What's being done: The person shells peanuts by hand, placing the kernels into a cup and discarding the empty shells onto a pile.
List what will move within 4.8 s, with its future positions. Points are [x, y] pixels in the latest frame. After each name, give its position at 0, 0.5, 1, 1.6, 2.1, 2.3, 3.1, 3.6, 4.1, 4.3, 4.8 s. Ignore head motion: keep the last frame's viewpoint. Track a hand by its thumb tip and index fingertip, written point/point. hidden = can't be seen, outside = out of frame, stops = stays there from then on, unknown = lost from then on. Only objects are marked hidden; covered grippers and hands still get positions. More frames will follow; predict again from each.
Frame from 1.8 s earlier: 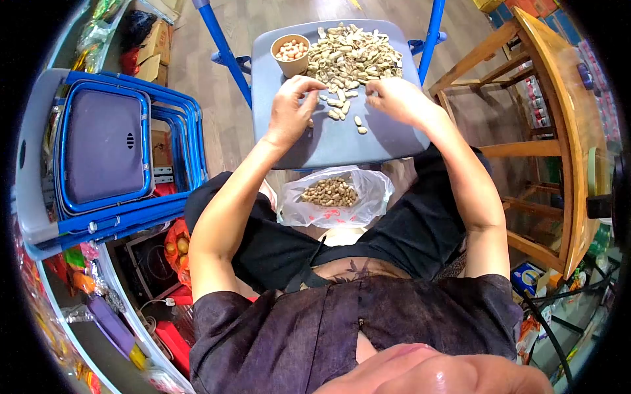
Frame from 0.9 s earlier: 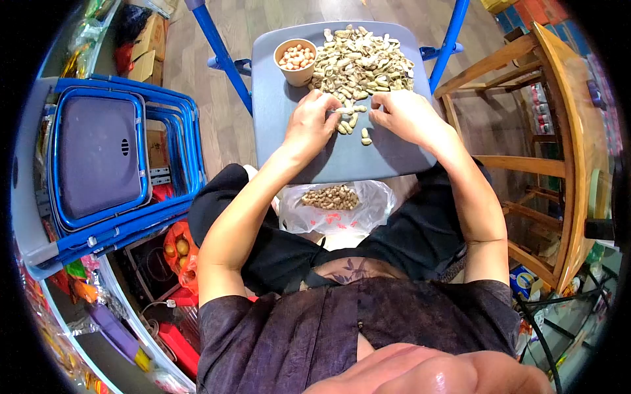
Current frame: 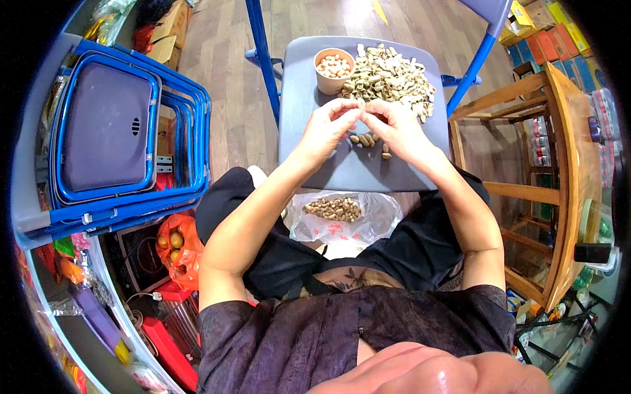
peanut in shell: [361, 106] [359, 110] [358, 117] [354, 118] [355, 113] [356, 113] [360, 132] [351, 127] [345, 115] [346, 113] [350, 113]
left hand: [357, 112]/[361, 111] [357, 111]/[360, 103] [357, 118]/[358, 114] [354, 122]/[358, 114] [354, 118]/[355, 110] [356, 122]/[358, 113] [354, 136]/[354, 132] [331, 106]/[340, 103] [337, 111]/[349, 108] [338, 105]/[349, 107] [344, 110]/[348, 105]
right hand: [364, 116]/[366, 118] [365, 114]/[366, 121] [362, 119]/[363, 132] [360, 118]/[361, 133] [363, 103]/[357, 129] [363, 106]/[355, 131] [356, 132]/[352, 150] [357, 118]/[341, 132] [350, 117]/[343, 130] [351, 119]/[343, 131] [352, 121]/[350, 132]

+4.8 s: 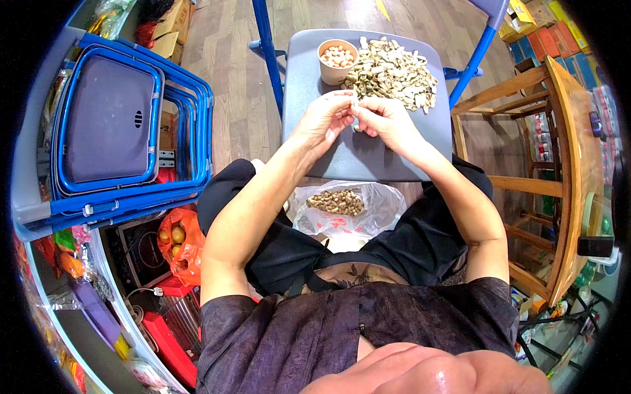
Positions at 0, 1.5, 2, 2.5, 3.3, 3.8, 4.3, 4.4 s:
peanut in shell: [389, 138] [389, 138] [380, 115] [368, 90] [360, 92] [360, 96] stops
left hand: [348, 98]/[352, 93] [310, 36]/[333, 31] [344, 88]/[354, 85] [356, 97]/[366, 92] [350, 93]/[358, 91] [358, 100]/[364, 95] [361, 117]/[364, 98] [360, 116]/[362, 96]
right hand: [356, 108]/[353, 120] [381, 118]/[389, 118] [377, 116]/[384, 115] [373, 97]/[369, 98] [366, 98]/[364, 99] [363, 103]/[359, 113] [364, 107]/[367, 121] [362, 108]/[369, 123]

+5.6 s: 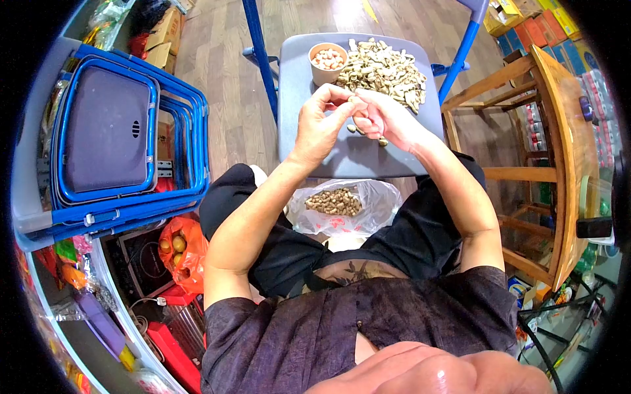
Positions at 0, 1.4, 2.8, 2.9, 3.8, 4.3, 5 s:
peanut in shell: [352, 100] [358, 116] [358, 105] [360, 105] [355, 103] [359, 106] hidden
left hand: [355, 104]/[353, 102] [357, 120]/[356, 120] [344, 100]/[348, 101] [339, 95]/[339, 96] [345, 103]/[351, 99] [359, 108]/[358, 106] [320, 34]/[331, 31]
right hand: [360, 91]/[359, 114] [359, 115]/[358, 132] [372, 95]/[352, 114] [371, 97]/[353, 115] [361, 100]/[347, 116] [366, 98]/[354, 117] [394, 105]/[387, 117]

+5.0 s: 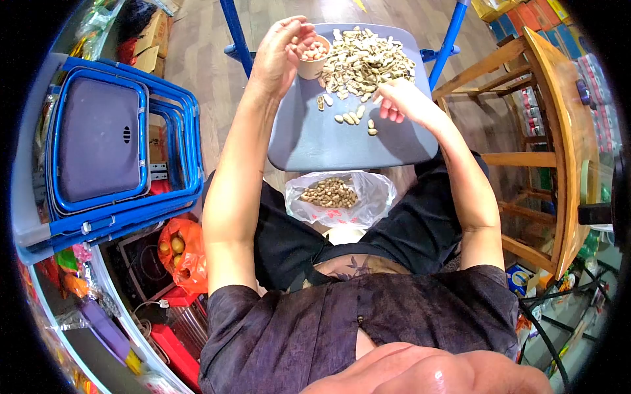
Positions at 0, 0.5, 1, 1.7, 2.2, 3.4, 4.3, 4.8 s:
peanut in shell: [360, 111] [360, 111] [357, 112] [343, 90] [328, 89] [341, 93] [337, 93] [343, 102]
left hand: [297, 25]/[309, 21] [299, 27]/[306, 23] [285, 65]/[296, 59] [337, 104]/[336, 74] [326, 92]/[328, 87] [339, 98]/[341, 91] [336, 97]/[337, 93] [341, 102]/[339, 100]
right hand: [380, 92]/[374, 105] [386, 112]/[389, 111] [364, 115]/[361, 108] [351, 82]/[361, 93] [332, 96]/[330, 104] [349, 83]/[348, 106] [344, 82]/[343, 108] [346, 96]/[343, 115]

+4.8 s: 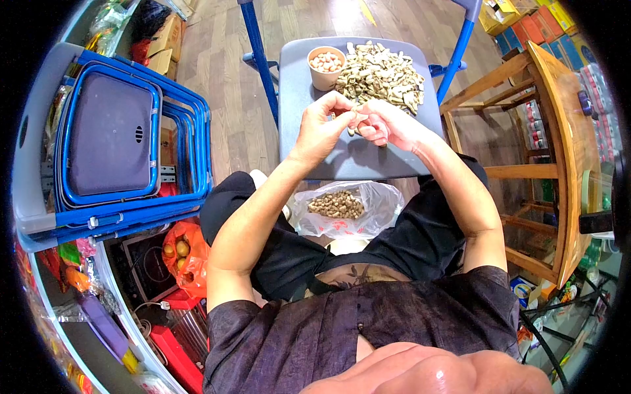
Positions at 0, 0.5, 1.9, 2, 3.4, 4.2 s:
peanut in shell: [358, 114] [356, 118] [350, 119] [351, 116] [349, 125] [346, 111]
left hand: [356, 115]/[354, 113] [353, 119]/[353, 117] [346, 108]/[349, 111] [342, 105]/[348, 105] [336, 113]/[344, 114] [352, 116]/[349, 116]
right hand: [361, 108]/[358, 127] [359, 116]/[357, 130] [355, 116]/[349, 132] [357, 113]/[352, 127] [349, 119]/[350, 129] [353, 108]/[352, 118]

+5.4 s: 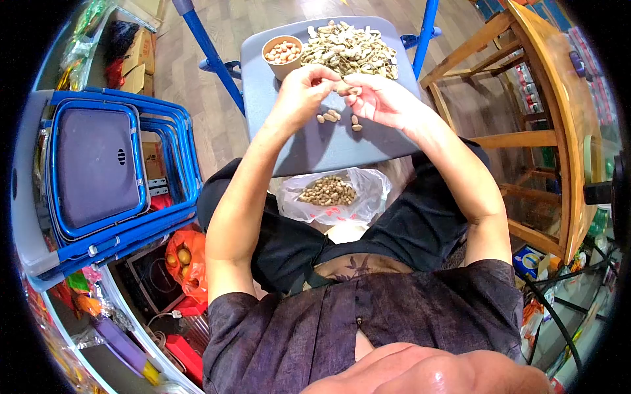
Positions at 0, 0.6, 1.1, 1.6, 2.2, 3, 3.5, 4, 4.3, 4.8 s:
peanut in shell: hidden hidden hidden hidden [315, 96] [311, 96] [312, 108] [311, 108] [309, 104] [311, 114]
left hand: [333, 84]/[337, 80] [288, 49]/[293, 45] [293, 83]/[298, 78] [270, 105]/[274, 100] [309, 105]/[309, 91] [309, 106]/[311, 103] [314, 114]/[305, 110] unknown
right hand: [349, 77]/[345, 85] [373, 101]/[375, 95] [350, 93]/[353, 92] [345, 95]/[353, 99] [319, 82]/[321, 106] [316, 90]/[324, 107] [313, 102]/[318, 119] [310, 101]/[325, 118] [311, 99]/[319, 114] [313, 110]/[322, 127]

